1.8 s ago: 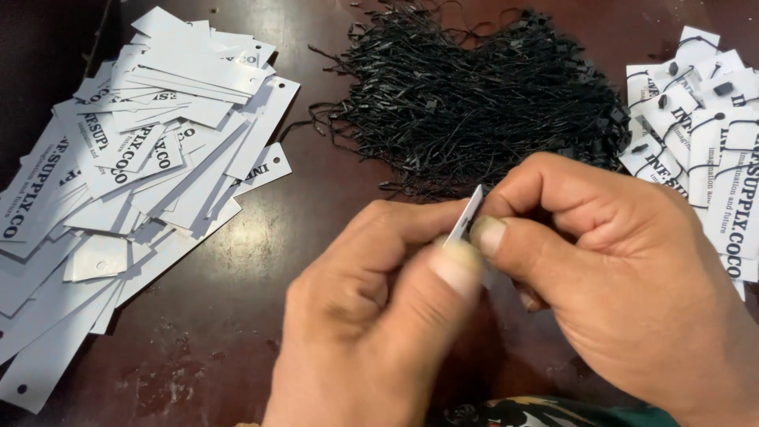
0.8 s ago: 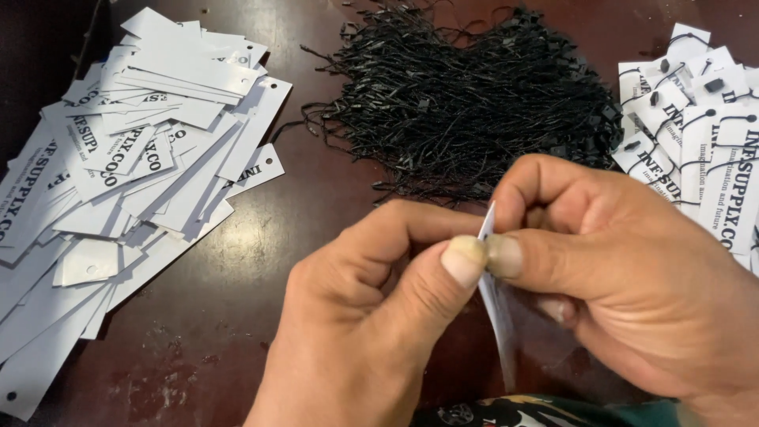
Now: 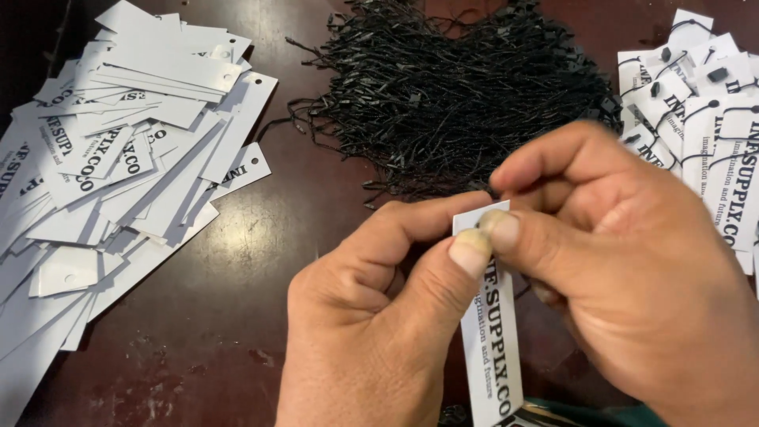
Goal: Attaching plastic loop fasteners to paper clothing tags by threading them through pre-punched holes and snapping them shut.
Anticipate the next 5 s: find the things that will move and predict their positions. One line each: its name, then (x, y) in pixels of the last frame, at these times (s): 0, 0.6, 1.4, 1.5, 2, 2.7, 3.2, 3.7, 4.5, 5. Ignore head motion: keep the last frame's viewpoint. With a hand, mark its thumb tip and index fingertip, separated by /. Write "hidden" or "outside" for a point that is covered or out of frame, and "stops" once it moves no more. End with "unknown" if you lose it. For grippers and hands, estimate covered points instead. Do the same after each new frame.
white printed paper tag: (490, 316) (477, 289) (484, 297) (489, 301) (493, 292) (507, 295) (509, 299) (513, 316) (502, 303) (586, 260)
black string loop fastener: hidden (490, 209) (479, 224) (477, 224) (481, 224) (486, 223) (486, 227) (487, 232) (488, 241) (423, 228)
left hand: (484, 235)/(492, 205) (512, 121)/(521, 103) (476, 238)/(485, 227) (477, 236)/(484, 223) (478, 258)/(501, 224) (474, 240)/(485, 215) (481, 249)/(495, 223) (485, 261)/(496, 250) (435, 238)/(437, 265) (282, 191)/(274, 215)
right hand: (484, 222)/(501, 183) (478, 213)/(512, 177) (481, 226)/(498, 220) (480, 223)/(497, 220) (497, 221)/(504, 236) (501, 219)/(500, 234) (498, 221)/(497, 238) (494, 240)/(505, 259) (532, 221)/(515, 184) (623, 176)/(602, 148)

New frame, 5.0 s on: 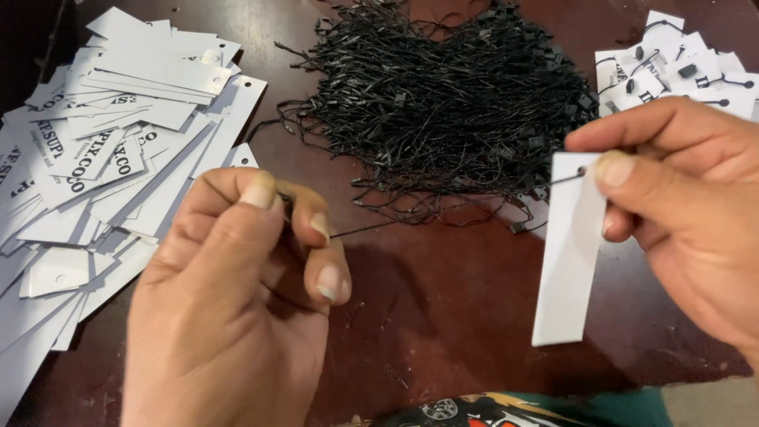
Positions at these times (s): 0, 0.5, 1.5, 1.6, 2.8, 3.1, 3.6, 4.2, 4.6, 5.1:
white printed paper tag: (569, 249) (672, 249) (601, 262) (580, 261) (593, 274) (574, 261) (455, 161) (494, 205) (452, 192) (467, 187)
black string loop fastener: (409, 219) (556, 212) (556, 216) (544, 228) (591, 248) (584, 227) (457, 148) (471, 168) (430, 157) (448, 144)
left hand: (271, 184)/(263, 206) (438, 285)/(429, 255) (476, 282)/(458, 316) (486, 278)/(470, 315) (511, 247)/(504, 254) (583, 138)/(585, 167) (511, 128)/(506, 133) (483, 186)/(456, 170) (472, 160)/(426, 143) (482, 196)/(457, 168)
right hand: (601, 167)/(581, 141) (615, 138)/(606, 128) (630, 128)/(590, 124) (634, 121)/(596, 112) (595, 109)/(488, 82) (522, 28)/(422, 29) (513, 103)/(450, 99) (536, 199)/(499, 194) (465, 148)/(431, 154) (500, 223)/(465, 239)

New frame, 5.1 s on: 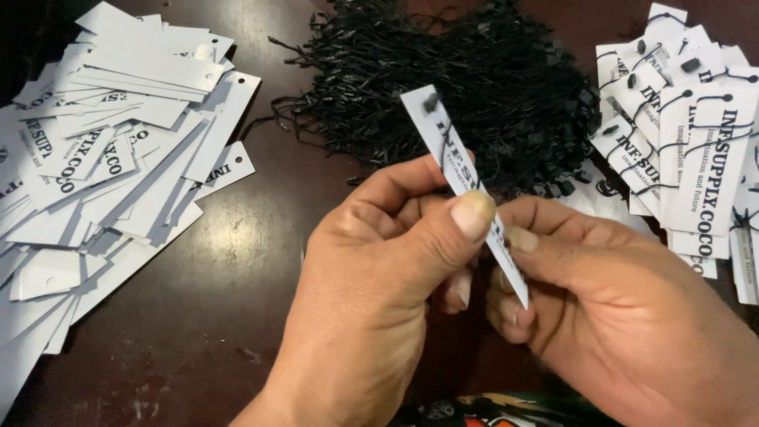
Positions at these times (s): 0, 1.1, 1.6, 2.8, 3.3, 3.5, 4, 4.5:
white printed paper tag: (468, 193) (514, 194) (601, 148) hidden (672, 163) stops
black string loop fastener: (448, 148) (501, 177) (598, 134) hidden (656, 143) stops
left hand: (483, 203)/(458, 171) (552, 197)/(538, 224) (583, 195)/(577, 230) (295, 239)/(307, 242) (324, 257)/(326, 252) (326, 258)/(327, 252) (325, 257)/(329, 253) (376, 250)/(371, 241)
right hand: (501, 226)/(466, 243) (566, 217)/(549, 205) (618, 161)/(600, 160) unknown

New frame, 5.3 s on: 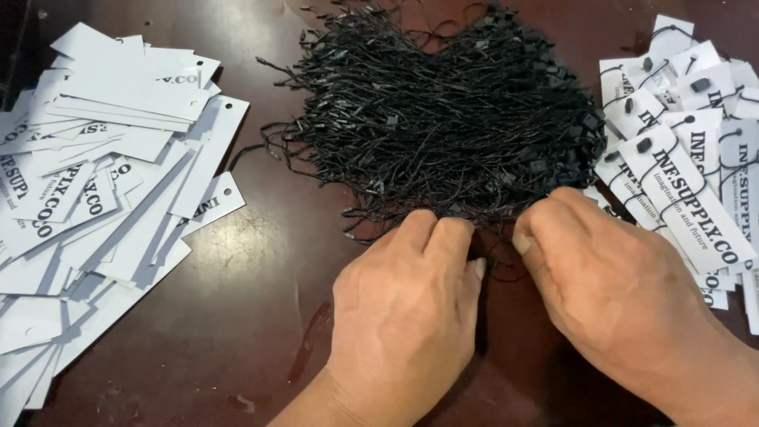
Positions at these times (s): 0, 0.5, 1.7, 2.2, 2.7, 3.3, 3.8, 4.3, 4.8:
white printed paper tag: (211, 154) (211, 154) (211, 154) (211, 154) (211, 154) (211, 154) (208, 145) (181, 131) (353, 186)
black string loop fastener: (498, 231) (500, 234) (594, 210) (621, 187) (463, 243) (303, 300) (329, 284) (333, 286) (388, 236)
left hand: (472, 261)/(453, 266) (474, 263)/(457, 258) (515, 239)/(515, 232) (428, 179)/(412, 197) (376, 276)/(393, 291) (279, 281)/(297, 260) (165, 210)/(157, 212) (104, 196)/(99, 214) (254, 262)/(271, 279)
right hand: (518, 242)/(534, 252) (524, 250)/(553, 268) (680, 191)/(671, 163) unknown

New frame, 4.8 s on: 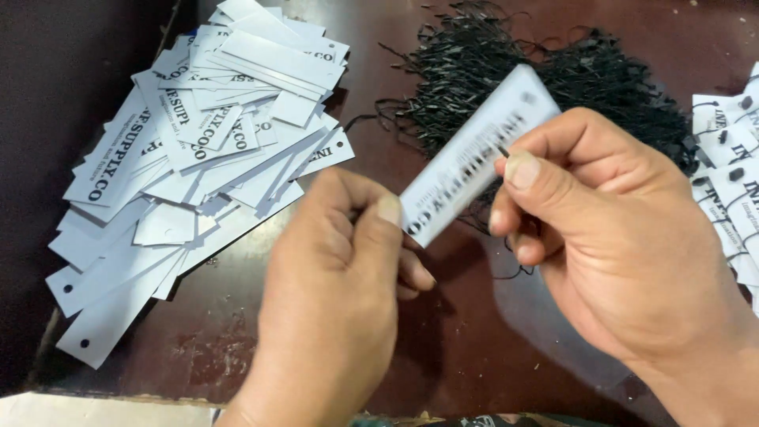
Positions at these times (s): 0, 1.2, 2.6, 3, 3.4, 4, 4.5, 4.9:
white printed paper tag: (474, 157) (536, 286) (591, 301) (587, 294) (605, 311) (572, 314) (584, 292) (606, 249)
black string loop fastener: (510, 202) (606, 234) (609, 225) (597, 229) (598, 229) (600, 228) (601, 227) (615, 246)
left hand: (388, 202)/(400, 220) (596, 202)/(605, 206) (593, 255)/(614, 219) (593, 258)/(617, 223) (611, 256)/(621, 240) (579, 241)/(566, 256) (579, 197)/(599, 227) (525, 213)/(532, 240)
right hand: (508, 166)/(513, 171) (552, 283)/(556, 294) (622, 231)/(614, 247) (617, 235)/(607, 255) (608, 240)/(603, 260) (604, 239)/(575, 248) (648, 250)/(616, 202) (703, 232)/(700, 222)

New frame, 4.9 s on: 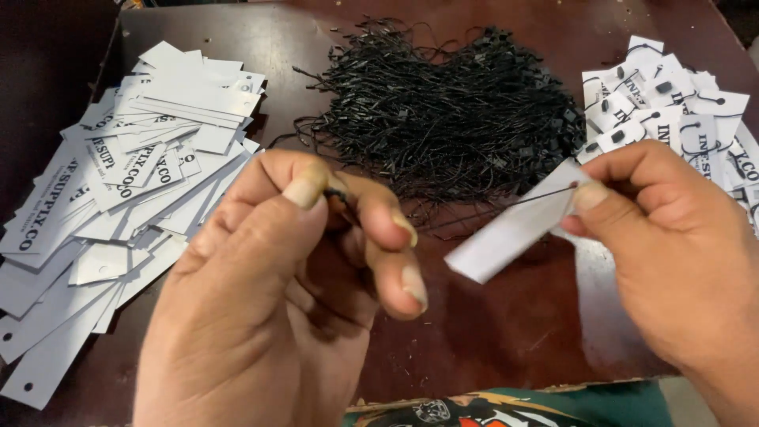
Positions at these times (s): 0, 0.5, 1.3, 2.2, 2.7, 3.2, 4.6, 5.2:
white printed paper tag: (522, 222) (674, 235) (608, 210) (617, 237) (600, 229) (659, 237) (602, 193) (563, 216)
black string loop fastener: (474, 213) (497, 197) (511, 203) (526, 237) (531, 234) (569, 213) (588, 165) (561, 211)
left hand: (313, 191)/(320, 212) (349, 212)/(347, 231) (418, 215)/(424, 238) (420, 227)/(428, 250) (438, 209)/(449, 232) (452, 189)/(464, 211) (501, 171)/(507, 204) (540, 196)/(544, 227)
right hand: (583, 191)/(580, 182) (611, 181)/(624, 158) (600, 181)/(590, 171) (615, 195)/(608, 208) (599, 142)/(596, 181) (624, 181)/(631, 233) (611, 163)/(577, 169) (580, 212)/(579, 200)

